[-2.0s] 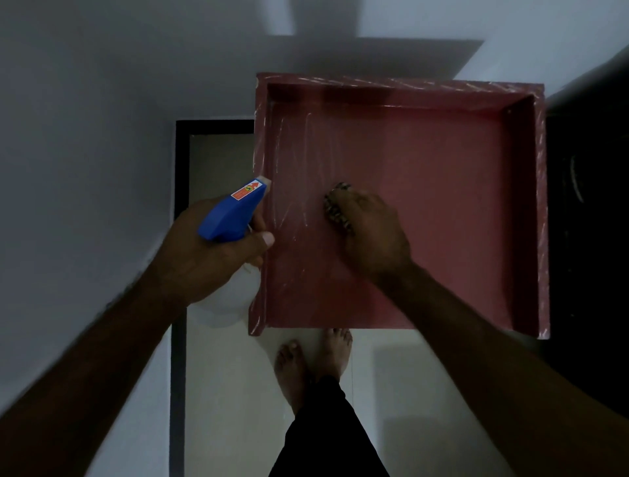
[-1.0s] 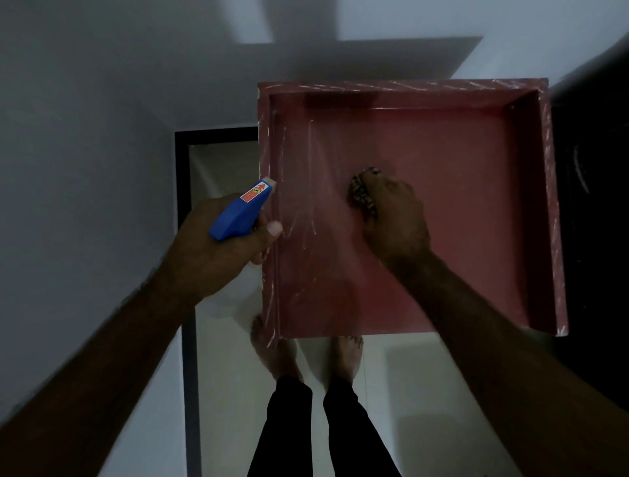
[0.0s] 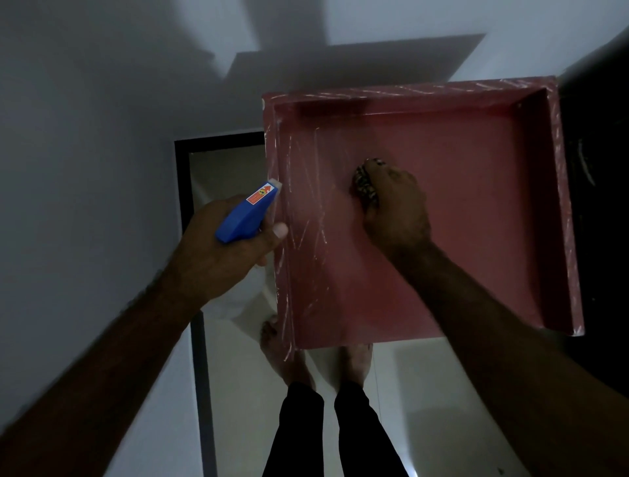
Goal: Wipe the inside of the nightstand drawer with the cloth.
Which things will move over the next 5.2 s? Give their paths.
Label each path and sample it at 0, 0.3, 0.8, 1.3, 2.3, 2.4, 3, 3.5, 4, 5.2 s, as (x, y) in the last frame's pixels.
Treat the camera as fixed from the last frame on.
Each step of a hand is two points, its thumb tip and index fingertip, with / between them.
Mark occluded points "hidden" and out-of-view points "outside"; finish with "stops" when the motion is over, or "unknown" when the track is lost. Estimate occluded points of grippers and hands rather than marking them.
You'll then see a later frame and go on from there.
spray bottle with blue trigger head: (242, 233) (241, 229) (237, 220) (234, 204) (231, 180) (230, 179) (224, 173) (229, 176) (226, 188) (234, 242)
dark patterned cloth: (369, 183) (350, 188) (361, 174) (350, 166) (349, 143) (335, 144) (346, 137) (326, 139) (338, 148) (334, 208)
left hand: (284, 222)/(265, 228) (279, 219)/(263, 224) (279, 206)/(261, 216) (270, 196)/(259, 204) (269, 172)/(255, 184) (268, 172)/(256, 182) (260, 165)/(249, 178) (266, 168)/(253, 184) (264, 180)/(251, 190) (272, 235)/(258, 239)
right hand: (374, 200)/(373, 168) (364, 204)/(356, 174) (370, 195)/(364, 163) (362, 189)/(355, 152) (352, 165)/(348, 128) (345, 167)/(337, 130) (347, 150)/(356, 118) (336, 157)/(339, 117) (346, 165)/(347, 126) (352, 223)/(339, 185)

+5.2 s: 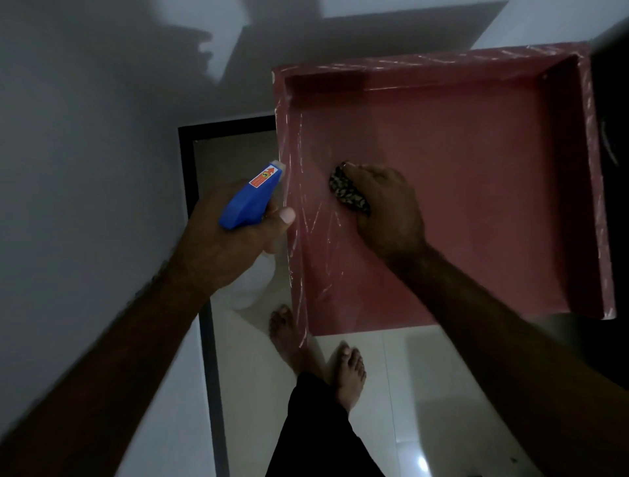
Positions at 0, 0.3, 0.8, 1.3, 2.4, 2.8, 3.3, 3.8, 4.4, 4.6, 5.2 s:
spray bottle with blue trigger head: (247, 219) (248, 243) (247, 286) (253, 312) (253, 364) (258, 380) (272, 404) (290, 408) (273, 352) (269, 335) (263, 305)
dark patterned cloth: (348, 188) (371, 188) (362, 226) (363, 249) (347, 317) (361, 313) (349, 362) (415, 326) (398, 308) (396, 299) (368, 286)
left hand: (288, 210)/(271, 217) (289, 235)/(276, 238) (289, 275)/(277, 275) (296, 301)/(283, 300) (297, 356)/(285, 348) (304, 374)/(288, 367) (314, 394)/(296, 391) (320, 394)/(299, 401) (308, 339)/(287, 344) (305, 322)/(284, 327) (299, 289)/(280, 296)
right hand: (367, 203)/(353, 163) (383, 211)/(375, 170) (380, 246)/(368, 204) (378, 274)/(366, 232) (366, 330)/(348, 298) (380, 334)/(368, 296) (376, 373)/(353, 340) (422, 338)/(420, 303) (407, 325)/(401, 282) (402, 314)/(400, 274) (381, 301)/(373, 263)

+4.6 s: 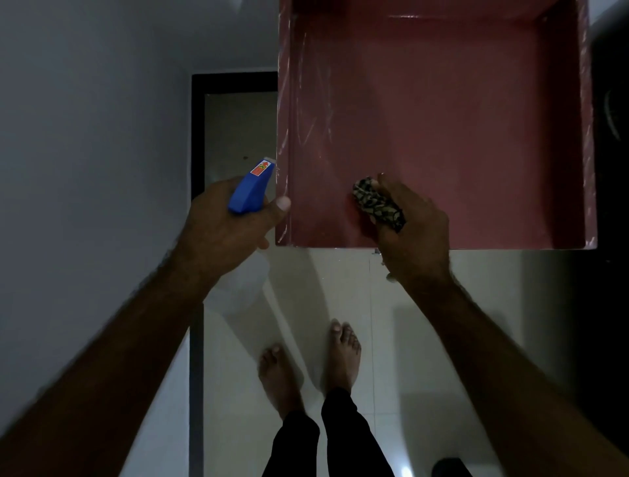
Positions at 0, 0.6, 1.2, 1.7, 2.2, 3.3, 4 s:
spray bottle with blue trigger head: (248, 209) (246, 179) (234, 205) (224, 209) (223, 195) (229, 168) (232, 148)
dark patterned cloth: (377, 203) (353, 197) (323, 238) (316, 227) (337, 196) (328, 175) (322, 166)
left hand: (284, 198)/(264, 210) (281, 163)/(264, 180) (270, 184)/(253, 201) (259, 191)/(244, 205) (260, 180)/(246, 193) (265, 152)/(253, 165) (269, 134)/(258, 145)
right hand: (382, 218)/(383, 176) (364, 215)/(359, 173) (344, 254)/(315, 224) (345, 244)/(322, 202) (344, 210)/(339, 178) (329, 201)/(326, 157) (332, 185)/(324, 149)

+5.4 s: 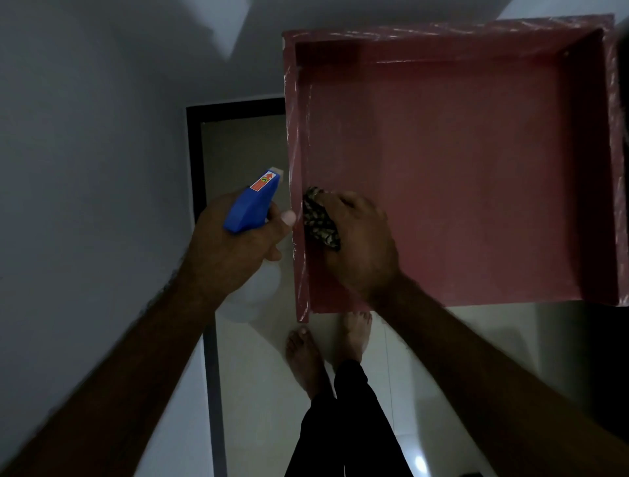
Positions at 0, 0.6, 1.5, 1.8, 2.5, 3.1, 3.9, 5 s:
spray bottle with blue trigger head: (250, 225) (250, 224) (249, 198) (249, 191) (249, 182) (240, 169) (236, 154) (233, 138)
dark patterned cloth: (320, 217) (348, 183) (341, 174) (317, 188) (340, 156) (353, 136) (324, 136) (331, 110)
left hand: (286, 213)/(276, 220) (288, 211)/(277, 217) (285, 183)/(276, 193) (288, 177)/(278, 186) (289, 165)/(276, 177) (276, 154)/(267, 164) (272, 140)/(263, 149) (268, 125)/(260, 132)
right hand: (323, 238)/(317, 193) (358, 204)/(356, 160) (361, 194)/(349, 143) (331, 209)/(316, 164) (355, 173)/(350, 126) (358, 158)/(360, 109) (331, 152)/(334, 101) (334, 130)/(343, 74)

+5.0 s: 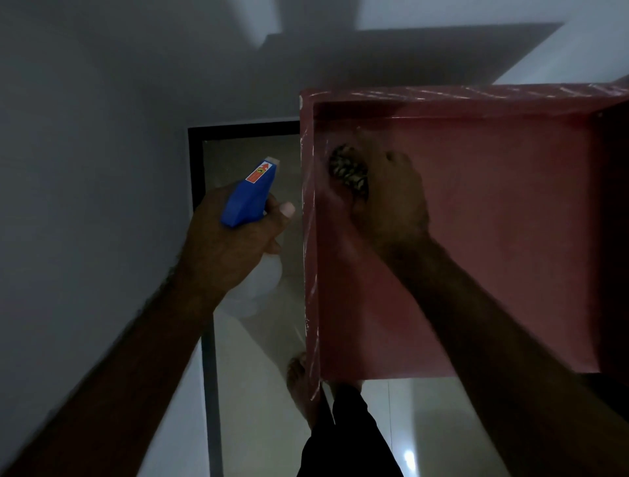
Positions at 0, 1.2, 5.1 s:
spray bottle with blue trigger head: (246, 218) (256, 224) (419, 404)
dark patterned cloth: (349, 171) (329, 179) (581, 324)
left hand: (284, 203)/(276, 212) (296, 206)/(286, 214) (465, 383)/(459, 411)
right hand: (351, 193)/(364, 134) (335, 204)/(331, 149) (555, 354)/(594, 311)

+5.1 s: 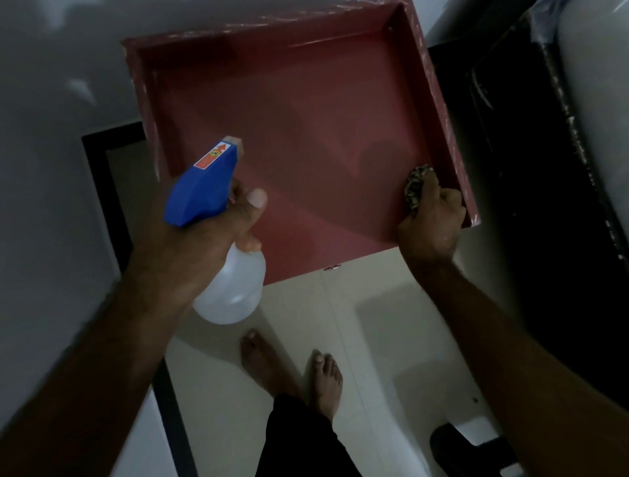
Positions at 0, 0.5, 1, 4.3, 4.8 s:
spray bottle with blue trigger head: (211, 214) (114, 266) (52, 319) hidden hidden
dark patterned cloth: (420, 189) (319, 228) (220, 266) hidden (195, 144)
left hand: (255, 197)/(246, 213) (168, 241)/(162, 245) (86, 286)/(102, 290) unknown

